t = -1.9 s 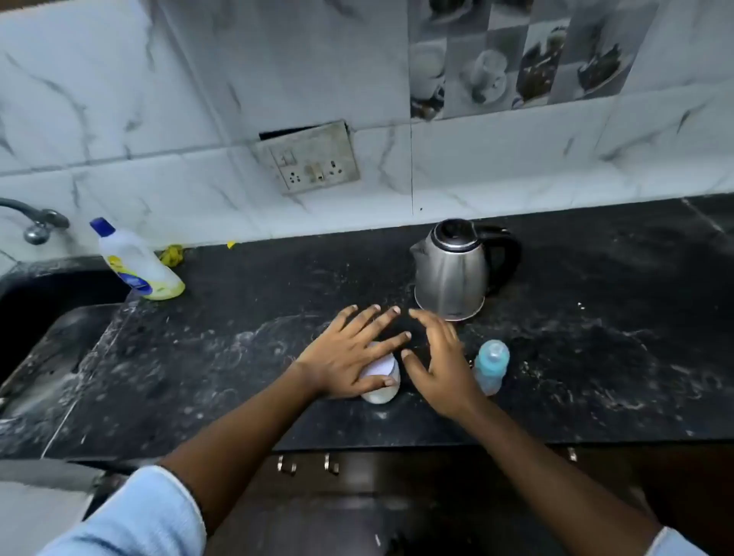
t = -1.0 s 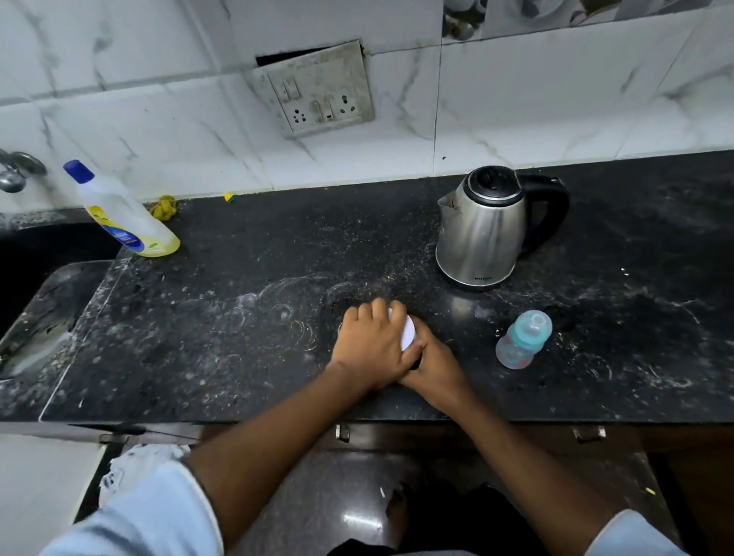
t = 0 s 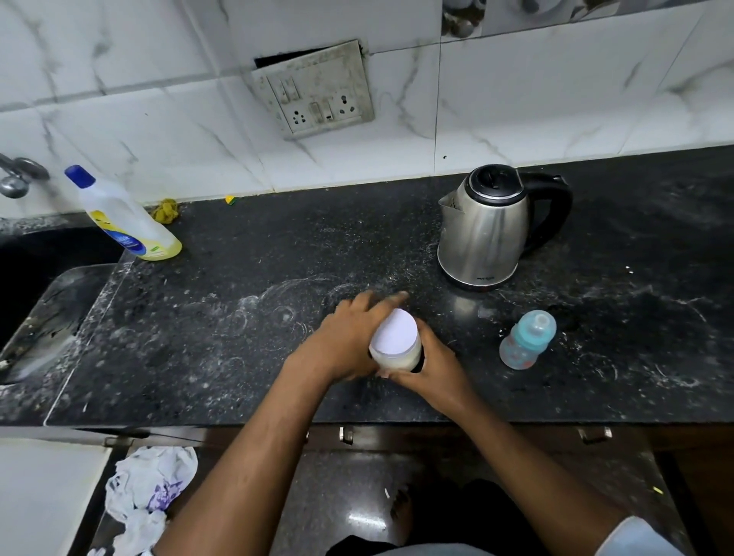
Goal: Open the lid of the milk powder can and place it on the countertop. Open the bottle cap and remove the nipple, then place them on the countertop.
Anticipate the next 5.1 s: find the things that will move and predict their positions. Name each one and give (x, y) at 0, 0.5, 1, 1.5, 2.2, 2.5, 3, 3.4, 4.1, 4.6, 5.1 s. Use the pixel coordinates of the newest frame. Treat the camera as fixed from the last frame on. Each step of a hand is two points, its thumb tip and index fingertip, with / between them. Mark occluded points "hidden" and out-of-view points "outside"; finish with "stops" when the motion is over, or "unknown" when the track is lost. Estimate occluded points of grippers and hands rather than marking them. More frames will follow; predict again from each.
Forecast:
round lavender lid: (395, 332) (399, 336) (330, 317) (325, 356) stops
clear baby bottle: (520, 351) (520, 351) (520, 351) (520, 351) (522, 349) (517, 350) (509, 351) (508, 351) (509, 351) (532, 339) (541, 339)
clear bottle cap: (537, 327) (537, 327) (537, 327) (537, 327) (535, 326) (525, 321) (596, 282) (566, 318) (586, 315) stops
nipple with blue ring: (532, 335) (532, 335) (532, 335) (532, 335) (528, 336) (524, 335) (518, 333) (516, 333) (515, 332) (545, 299) (553, 294)
left hand: (389, 370)/(402, 296) (401, 374)/(420, 307) (352, 338)/(314, 303) (344, 380)/(289, 310) (562, 368)/(514, 305) (544, 338)/(539, 336) (547, 361)/(521, 327) (546, 365)/(520, 327) (540, 365)/(520, 332) (568, 346)/(554, 317) (578, 346)/(578, 319)
right hand: (379, 372)/(402, 315) (384, 371)/(402, 315) (379, 375)/(398, 320) (381, 377)/(402, 322) (540, 316)/(560, 296) (503, 323)/(540, 316) (588, 303)/(606, 263) (555, 334)/(568, 301) (559, 322)/(563, 294) (529, 314)/(541, 292) (556, 314)/(563, 241)

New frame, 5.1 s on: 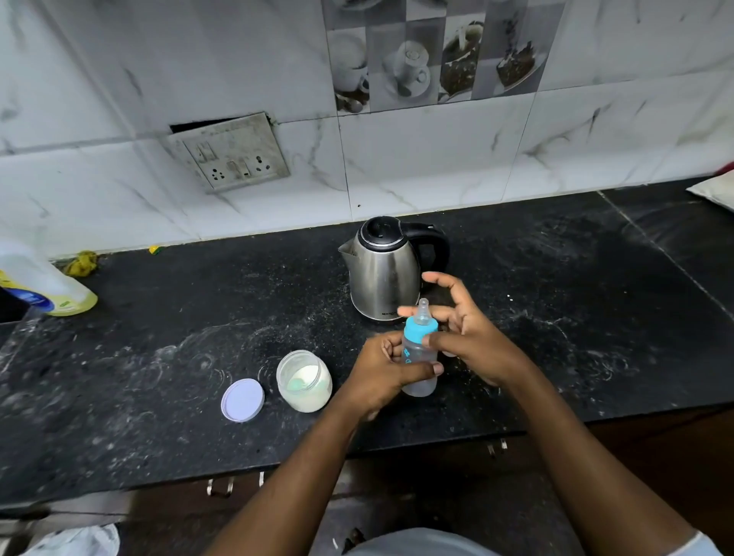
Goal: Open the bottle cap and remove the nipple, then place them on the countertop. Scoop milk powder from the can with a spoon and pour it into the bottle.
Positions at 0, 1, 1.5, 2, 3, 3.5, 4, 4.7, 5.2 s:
milk powder jar: (304, 382) (304, 382) (304, 382) (304, 382) (304, 382) (304, 382) (304, 382) (310, 366) (317, 370)
clear baby bottle: (420, 365) (415, 356) (402, 348) (409, 362) (380, 369) (366, 360) stops
nipple with blue ring: (421, 326) (417, 320) (488, 327) (467, 377) hidden hidden (455, 376) stops
left hand: (441, 368)/(438, 346) (436, 363)/(431, 338) (424, 369)/(411, 331) (427, 386)/(415, 340) (418, 384)/(398, 358) (424, 393)/(372, 347) (329, 403)/(257, 371) (331, 379)/(284, 342) (342, 384)/(294, 350)
right hand: (420, 343)/(421, 281) (415, 338)/(419, 275) (478, 342)/(495, 302) (461, 392)/(464, 351) (404, 332)/(397, 320) (394, 327)/(385, 318) (307, 368)/(296, 373) (318, 367)/(321, 354) (334, 362)/(333, 354)

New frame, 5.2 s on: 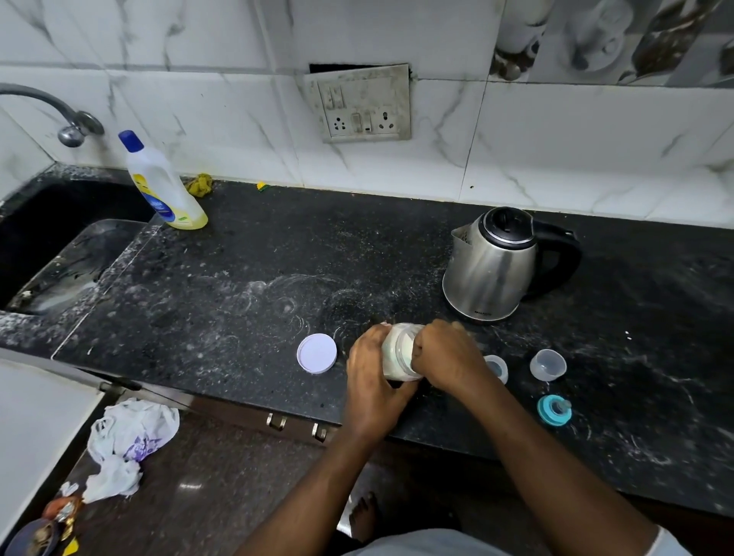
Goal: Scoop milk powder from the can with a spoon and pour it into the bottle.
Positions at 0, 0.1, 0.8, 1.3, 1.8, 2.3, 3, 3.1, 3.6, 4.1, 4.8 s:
milk powder jar: (400, 352) (400, 352) (387, 349) (384, 349) (387, 350) (390, 349) (391, 348) (389, 350) stops
clear baby bottle: (495, 370) (495, 370) (495, 370) (495, 370) (495, 370) (495, 370) (495, 370) (495, 370) (495, 370) (495, 370) (535, 352)
pale green measuring spoon: hidden hidden (393, 341) (384, 348) (388, 361) (402, 345) (412, 339) (416, 336) (490, 323) (533, 355) (557, 328)
left hand: (423, 375)/(386, 326) (425, 375)/(386, 327) (415, 366)/(369, 326) (414, 371)/(368, 325) (412, 373)/(367, 328) (412, 372)/(373, 321) (415, 373)/(374, 328) (415, 375)/(377, 333) (408, 377)/(368, 333) (516, 408)/(472, 351) (543, 366)/(525, 324)
right hand: (421, 350)/(419, 340) (421, 352)/(418, 346) (416, 342)/(405, 339) (413, 377)/(412, 371) (396, 353)/(391, 356) (425, 349)/(421, 343) (436, 344)/(433, 339) (443, 339)/(440, 333) (521, 340)/(512, 331) (566, 372)/(555, 368) (595, 343)/(590, 333)

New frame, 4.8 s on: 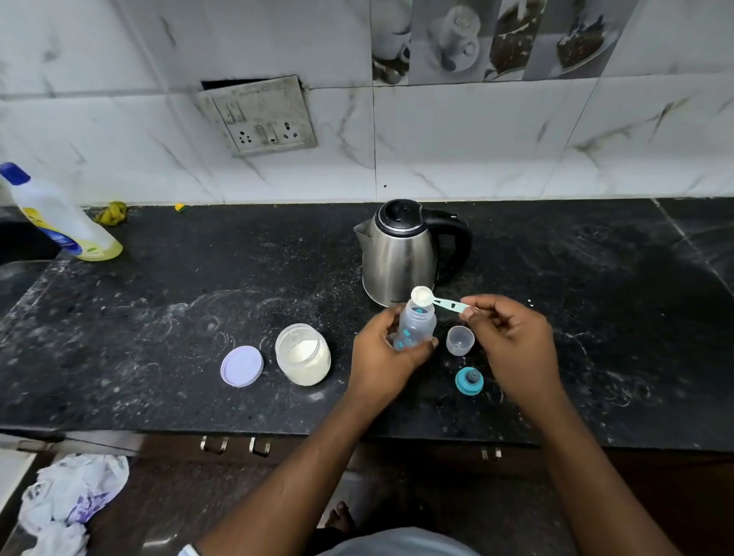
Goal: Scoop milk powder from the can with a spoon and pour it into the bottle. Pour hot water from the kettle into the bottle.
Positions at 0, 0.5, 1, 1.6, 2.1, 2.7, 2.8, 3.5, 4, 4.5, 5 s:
clear baby bottle: (415, 326) (411, 318) (410, 313) (405, 317) (404, 318) (411, 358) (412, 357) (396, 366) (396, 366) (410, 358) (392, 338)
pale green measuring spoon: (439, 302) (434, 297) (434, 292) (426, 304) (424, 303) (447, 312) (448, 315) (340, 326) (303, 354) stops
left hand: (436, 339)/(416, 303) (431, 331)/(409, 301) (430, 327)/(408, 296) (429, 332)/(409, 299) (425, 332)/(406, 302) (423, 380)/(413, 346) (424, 382)/(411, 350) (391, 391)/(370, 350) (395, 393)/(373, 351) (423, 378)/(409, 348) (400, 357)/(381, 330)
right hand: (471, 310)/(463, 302) (471, 311)/(464, 296) (467, 311)/(459, 296) (467, 317)/(458, 303) (464, 318)/(454, 305) (475, 322)/(471, 315) (477, 326)/(473, 319) (361, 315)/(352, 308) (386, 258)/(386, 253) (462, 206)/(452, 234) (459, 208)/(456, 224)

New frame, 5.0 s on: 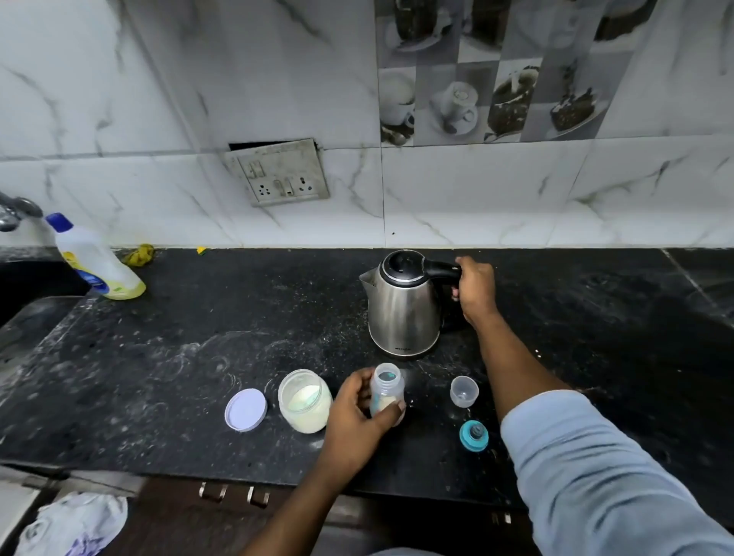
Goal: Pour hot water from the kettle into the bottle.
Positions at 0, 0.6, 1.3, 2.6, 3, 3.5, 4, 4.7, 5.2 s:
clear baby bottle: (388, 391) (353, 329) (375, 334) stops
steel electric kettle: (404, 306) (445, 279) (461, 292) (465, 293) (465, 294) (463, 292) (458, 288) (453, 290) (451, 299)
left hand: (400, 408)/(382, 379) (374, 345)/(353, 312) (392, 353)/(375, 318) (396, 352)/(380, 318) stops
right hand: (460, 260)/(457, 275) (497, 198)/(511, 227) (489, 192)/(522, 213) (489, 196)/(521, 216) (492, 197)/(522, 216) (490, 196)/(521, 216) (487, 195)/(518, 215) (486, 196)/(517, 216) (487, 204)/(516, 224)

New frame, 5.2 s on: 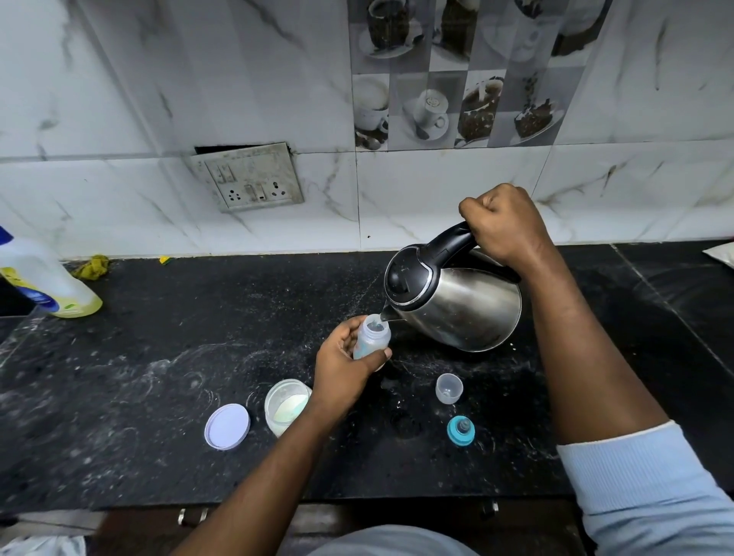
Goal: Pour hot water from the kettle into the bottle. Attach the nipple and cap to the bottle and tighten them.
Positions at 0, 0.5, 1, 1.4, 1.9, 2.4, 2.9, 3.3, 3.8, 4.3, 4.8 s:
clear baby bottle: (372, 339) (370, 333) (368, 356) (364, 362) (382, 350) (400, 302) (400, 296) (409, 327) (404, 327) (403, 324) (403, 314)
nipple with blue ring: (461, 430) (461, 430) (461, 430) (461, 430) (461, 430) (456, 431) (466, 341) (421, 261) (413, 274) (413, 275) (407, 268)
steel electric kettle: (455, 300) (447, 295) (413, 283) (397, 294) (379, 312) stops
left hand: (389, 355)/(372, 322) (385, 347)/(367, 314) (382, 372)/(364, 336) (378, 379)/(359, 343) (392, 365)/(380, 330) (400, 298)/(399, 280) (403, 287)/(408, 270) (413, 321)/(428, 301) (409, 309)/(426, 297) (408, 306)/(425, 293) (401, 298)/(412, 281)
right hand: (470, 207)/(499, 226) (490, 215)/(504, 243) (455, 245)/(455, 268) (442, 262)/(435, 271) (464, 381)/(472, 386) (450, 443)/(443, 409) (469, 352)/(457, 326) (439, 267)/(411, 245) (422, 278)/(395, 260) (397, 246)/(406, 223) (431, 232)/(419, 219)

